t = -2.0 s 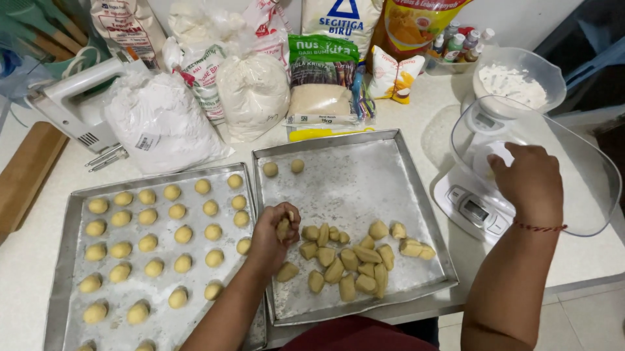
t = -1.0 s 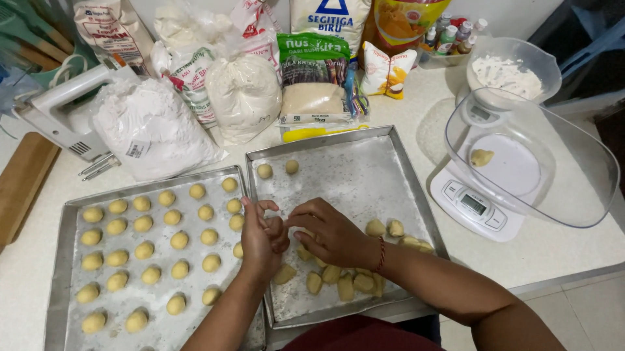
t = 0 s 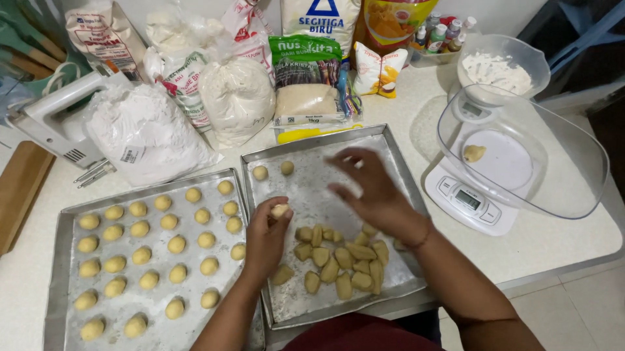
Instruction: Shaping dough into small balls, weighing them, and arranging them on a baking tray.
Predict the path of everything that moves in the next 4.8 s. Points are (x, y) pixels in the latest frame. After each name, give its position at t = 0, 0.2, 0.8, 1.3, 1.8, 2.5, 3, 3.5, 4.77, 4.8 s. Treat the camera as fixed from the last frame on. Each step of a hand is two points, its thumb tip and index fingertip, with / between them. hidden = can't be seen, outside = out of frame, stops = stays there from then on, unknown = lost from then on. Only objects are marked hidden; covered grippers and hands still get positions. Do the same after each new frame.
dough piece rolled into a ball: (474, 153) (474, 146) (475, 128) (303, 219) (305, 223) (301, 214) (300, 220) (306, 218) stops
left hand: (291, 211)/(286, 197) (298, 217)/(299, 208) (287, 212)/(291, 204) (295, 208)/(314, 205) (304, 214)/(317, 223) (291, 207)/(326, 219) (295, 213)/(305, 228) (297, 213)/(312, 212) (297, 209)/(318, 214) (296, 207)/(317, 212)
right hand: (329, 187)/(328, 162) (455, 127)/(456, 107) (471, 133)/(477, 117) (305, 223)/(300, 208) (310, 224)/(309, 220) (303, 225)/(306, 206) (301, 233)/(314, 200) (312, 208)/(307, 213) (308, 225)/(307, 200) (303, 228)/(308, 198)

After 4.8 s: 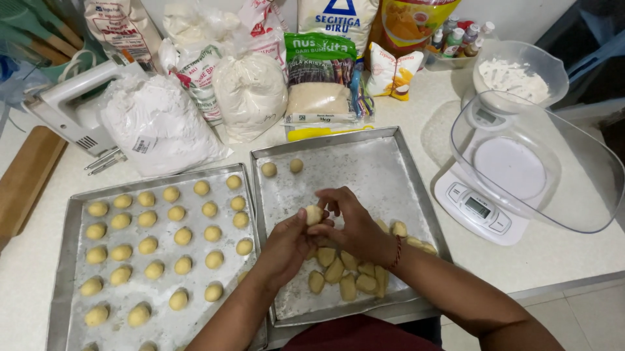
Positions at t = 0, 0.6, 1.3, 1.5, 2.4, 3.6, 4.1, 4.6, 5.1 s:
dough piece rolled into a ball: (313, 214) (313, 218) (313, 222) (309, 220) (310, 216) (313, 226) stops
left hand: (305, 205)/(326, 212) (312, 219)/(321, 225) (308, 212)/(323, 215) (307, 212)/(317, 213) (302, 210)/(315, 211) (308, 209)/(323, 221) (315, 215)/(329, 228) (312, 214)/(322, 235) (293, 215)/(316, 196)
right hand: (311, 227)/(318, 197) (309, 236)/(307, 216) (328, 202)/(320, 194) (319, 212)/(318, 201) (316, 218)/(311, 212) (315, 221)/(314, 218) (314, 226)/(322, 226) (339, 188)/(328, 192) (313, 222)/(323, 222)

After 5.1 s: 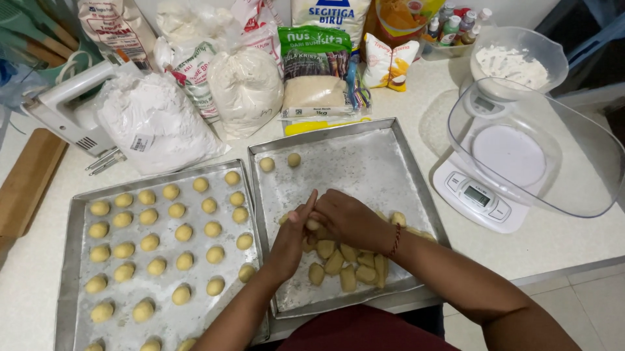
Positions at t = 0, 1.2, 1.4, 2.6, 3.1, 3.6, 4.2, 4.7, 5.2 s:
dough piece rolled into a ball: (312, 223) (312, 211) (300, 228) hidden hidden hidden hidden (312, 194) (308, 197)
left hand: (289, 209)/(313, 190) (268, 192)/(307, 197) (277, 187)/(318, 195) (284, 164)/(327, 156) (264, 146)/(313, 169) (235, 146)/(301, 148) (273, 150)/(320, 141) (277, 159)/(328, 156) (275, 161)/(328, 153)
right hand: (311, 216)/(321, 216) (313, 223)/(315, 195) (304, 241)/(295, 215) (292, 194)/(290, 139) (275, 236)/(259, 186) (282, 187)/(277, 137) (289, 188)/(276, 147) (322, 155)/(302, 125) (310, 208)/(298, 191)

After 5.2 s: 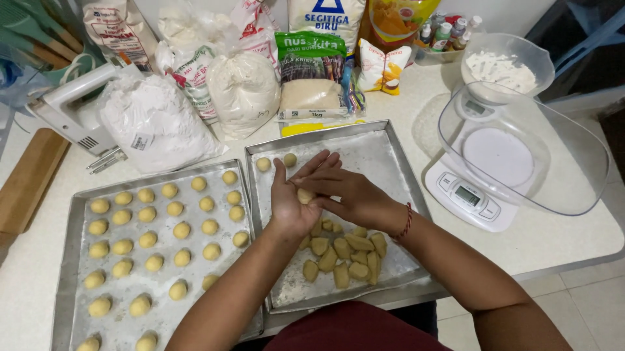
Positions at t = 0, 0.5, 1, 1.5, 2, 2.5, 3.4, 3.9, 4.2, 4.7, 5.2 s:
dough piece rolled into a ball: (306, 195) (302, 201) (311, 156) (309, 154) (313, 150) stops
small yellow dough lump: hidden hidden (285, 221) (285, 221) (286, 211) (436, 120) (496, 153) stops
left hand: (274, 160)/(326, 154) (256, 156)/(295, 154) (259, 193)/(264, 184) (283, 208)/(283, 198) (292, 223)/(286, 204) (306, 232)/(296, 201) (311, 237)/(304, 209) (310, 237)/(298, 223) (307, 233)/(302, 224) (311, 231)/(303, 215) (311, 228)/(301, 206)
right hand: (308, 206)/(296, 189) (303, 203)/(298, 187) (312, 164)/(308, 151) (312, 160)/(305, 151) (298, 219)/(291, 198) (427, 137)/(430, 118) (339, 195)/(334, 185) (316, 233)/(310, 222) (321, 231)/(315, 223) (315, 221)/(318, 221) (491, 127)/(488, 118)

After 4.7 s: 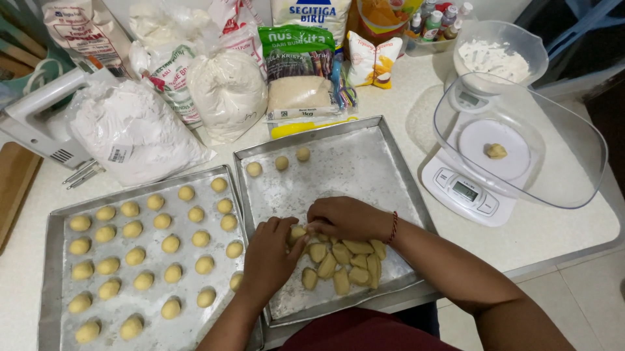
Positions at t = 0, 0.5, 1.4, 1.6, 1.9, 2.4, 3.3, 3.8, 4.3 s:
small yellow dough lump: (495, 151) (495, 151) (303, 234) (305, 234) (304, 235) (297, 236) (440, 130) (467, 146) (488, 159)
left hand: (306, 239)/(297, 222) (306, 236)/(294, 213) (301, 231)/(314, 224) (301, 233)/(316, 234) (302, 232)/(313, 232) (306, 237)/(298, 240) (289, 231)/(291, 213) (296, 234)/(292, 230) (295, 233)/(297, 230)
right hand: (310, 228)/(313, 227) (486, 121)/(481, 112) (306, 240)/(293, 225) (309, 237)/(293, 225) (306, 250)/(290, 223) (307, 243)/(296, 230) (439, 140)/(438, 118) (467, 133)/(464, 132) (302, 240)/(280, 230)

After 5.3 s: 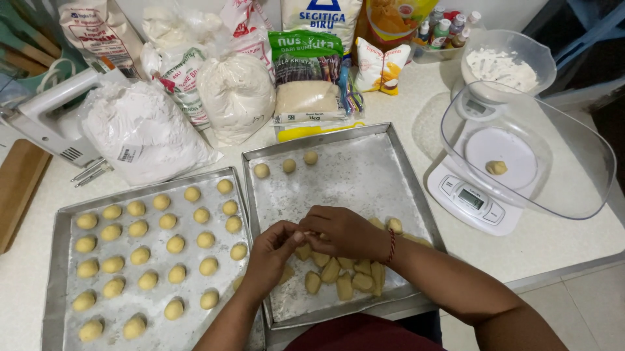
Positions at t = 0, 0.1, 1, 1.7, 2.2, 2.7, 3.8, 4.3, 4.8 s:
small yellow dough lump: (496, 167) (496, 167) (496, 167) (496, 167) (496, 167) (496, 167) (494, 169) (452, 137) (302, 203)
left hand: (302, 234)/(305, 236) (303, 235)/(306, 238) (303, 234)/(304, 233) (302, 233)/(304, 234) (300, 235)/(301, 233) (299, 237)/(300, 233) (300, 233)/(301, 228) (300, 233)/(299, 213) (296, 201)/(314, 198)
right hand: (305, 235)/(302, 233) (306, 237)/(302, 234) (523, 161)/(515, 166) (513, 146)/(516, 151) (532, 119)/(541, 126) (542, 133)/(560, 129) (487, 167)/(499, 159) (455, 147)/(451, 130) (303, 217)/(295, 191)

